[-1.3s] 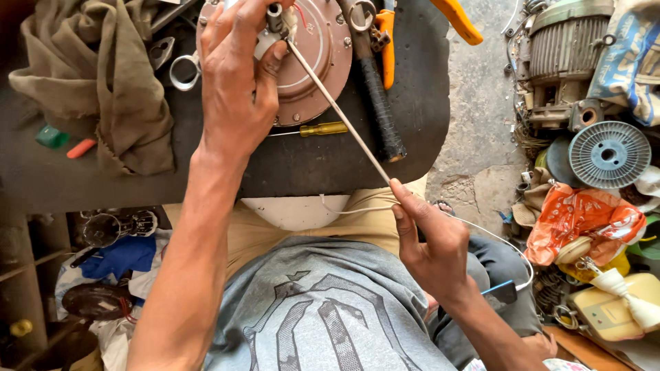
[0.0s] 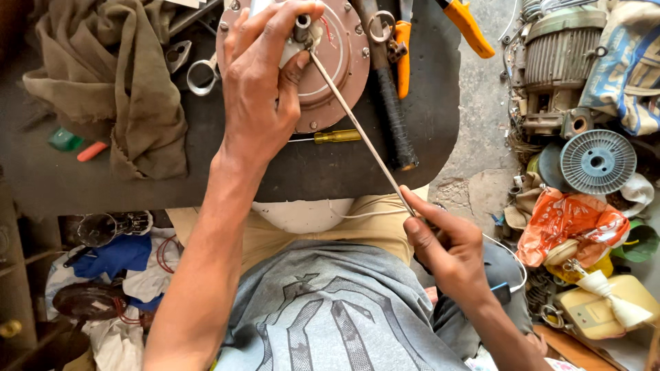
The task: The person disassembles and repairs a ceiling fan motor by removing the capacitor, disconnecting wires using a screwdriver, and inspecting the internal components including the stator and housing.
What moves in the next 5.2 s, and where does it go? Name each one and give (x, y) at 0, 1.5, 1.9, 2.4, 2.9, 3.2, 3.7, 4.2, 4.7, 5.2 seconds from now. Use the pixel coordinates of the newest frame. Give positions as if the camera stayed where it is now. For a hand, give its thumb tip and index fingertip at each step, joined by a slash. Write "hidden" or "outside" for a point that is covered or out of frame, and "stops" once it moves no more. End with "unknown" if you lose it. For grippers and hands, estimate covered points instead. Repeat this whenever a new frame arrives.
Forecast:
long green-handled screwdriver: (379, 163) (383, 150) (385, 156) (388, 145) (445, 58) outside outside stops
small yellow-handled screwdriver: (323, 138) (323, 138) (323, 138) (323, 138) (323, 138) (323, 138) (323, 138) (318, 142) (359, 113) (347, 92)
left hand: (296, 54)/(311, 18) (292, 56)/(274, 27) (294, 57)/(277, 32) (291, 56)/(279, 30) (293, 60)/(279, 36) (283, 62)/(271, 30) (288, 65)/(274, 39) (289, 61)/(274, 38) stops
right hand: (411, 226)/(405, 191) (416, 211)/(425, 191) (423, 211)/(431, 195) (426, 206)/(444, 195) (451, 127)/(472, 117) (393, 39)/(401, 19) (410, 60)/(426, 31) (324, 160)/(323, 142) (359, 129)/(360, 112) (342, 99)/(350, 86)

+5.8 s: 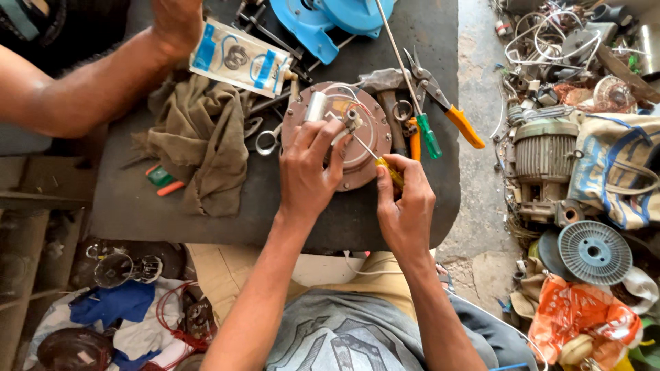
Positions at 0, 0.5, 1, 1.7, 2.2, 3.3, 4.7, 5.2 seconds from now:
small yellow-handled screwdriver: (378, 161) (380, 166) (379, 169) (376, 172) (385, 184) (473, 162) (467, 165) (469, 166)
left hand: (346, 138)/(342, 124) (348, 141)/(345, 125) (348, 144)/(345, 128) (347, 144)/(344, 128) (340, 147)/(333, 119) outside outside outside
right hand: (380, 168)/(387, 159) (379, 172)/(388, 162) (376, 173)/(385, 161) (372, 173)/(379, 163) (381, 185)/(394, 176) (468, 155)/(476, 150) (461, 160)/(468, 154) (464, 163)/(471, 158)

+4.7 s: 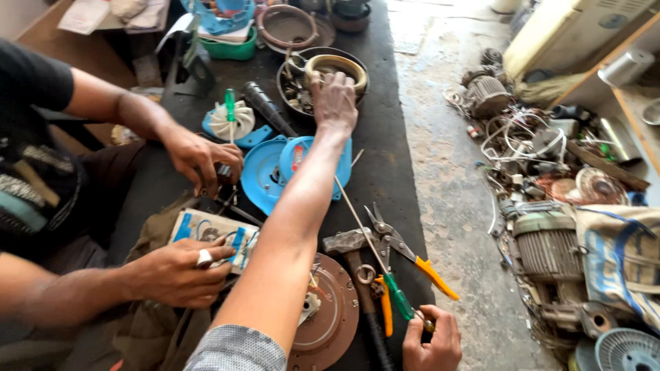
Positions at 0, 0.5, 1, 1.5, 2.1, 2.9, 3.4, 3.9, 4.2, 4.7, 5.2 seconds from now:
gold metal ring: (336, 74) (316, 94) (291, 167) (264, 191) (252, 215) (238, 232) (200, 220) (213, 222) (233, 175) (242, 165) (235, 168)
left hand: (348, 97)/(349, 84) (281, 100)/(300, 103) (231, 181)/(257, 203) (198, 216)/(225, 239) (196, 243)/(214, 262) (194, 258)/(209, 271) (140, 246)/(156, 259) (156, 196)/(172, 206) (238, 149)/(226, 145) (260, 194)/(250, 186) (300, 133)/(289, 129)

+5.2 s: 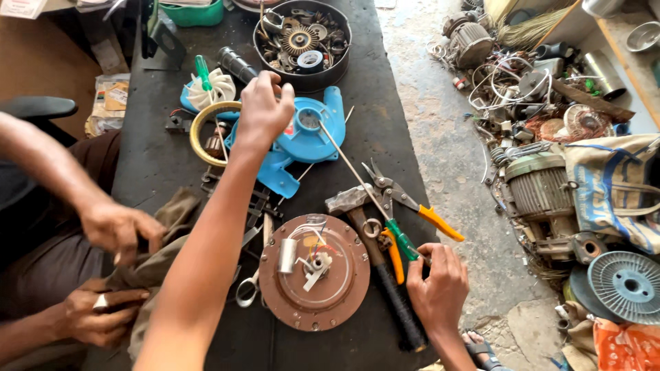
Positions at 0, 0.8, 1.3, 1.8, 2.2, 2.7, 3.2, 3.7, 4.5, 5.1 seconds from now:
small yellow-handled screwdriver: (425, 261) (425, 263) (415, 160) hidden hidden hidden hidden hidden outside outside
round black pan of spare parts: (302, 43) (314, 46) (321, 49) (324, 54) (351, 65) (475, 158) outside outside outside outside
left hand: (286, 87)/(274, 84) (293, 56)/(290, 74) (312, 62)/(308, 82) (322, 70)/(317, 97) (338, 64)/(323, 81) (428, 182)/(408, 162) outside outside outside outside
right hand: (420, 258)/(424, 254) (420, 262)/(426, 252) (405, 149)/(403, 146) (356, 54)/(348, 85) (377, 74)/(372, 88) (520, 206)/(504, 209) outside/(461, 367) outside outside outside/(272, 367)

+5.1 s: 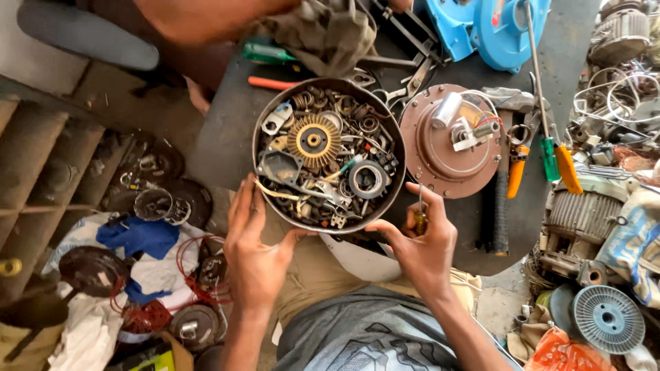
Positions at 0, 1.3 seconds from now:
small yellow-handled screwdriver: (421, 216) (429, 239)
round black pan of spare parts: (329, 155) (326, 171)
left hand: (305, 230)/(260, 182) (334, 171)/(339, 149)
right hand: (371, 221)/(409, 186) (415, 232)/(410, 219)

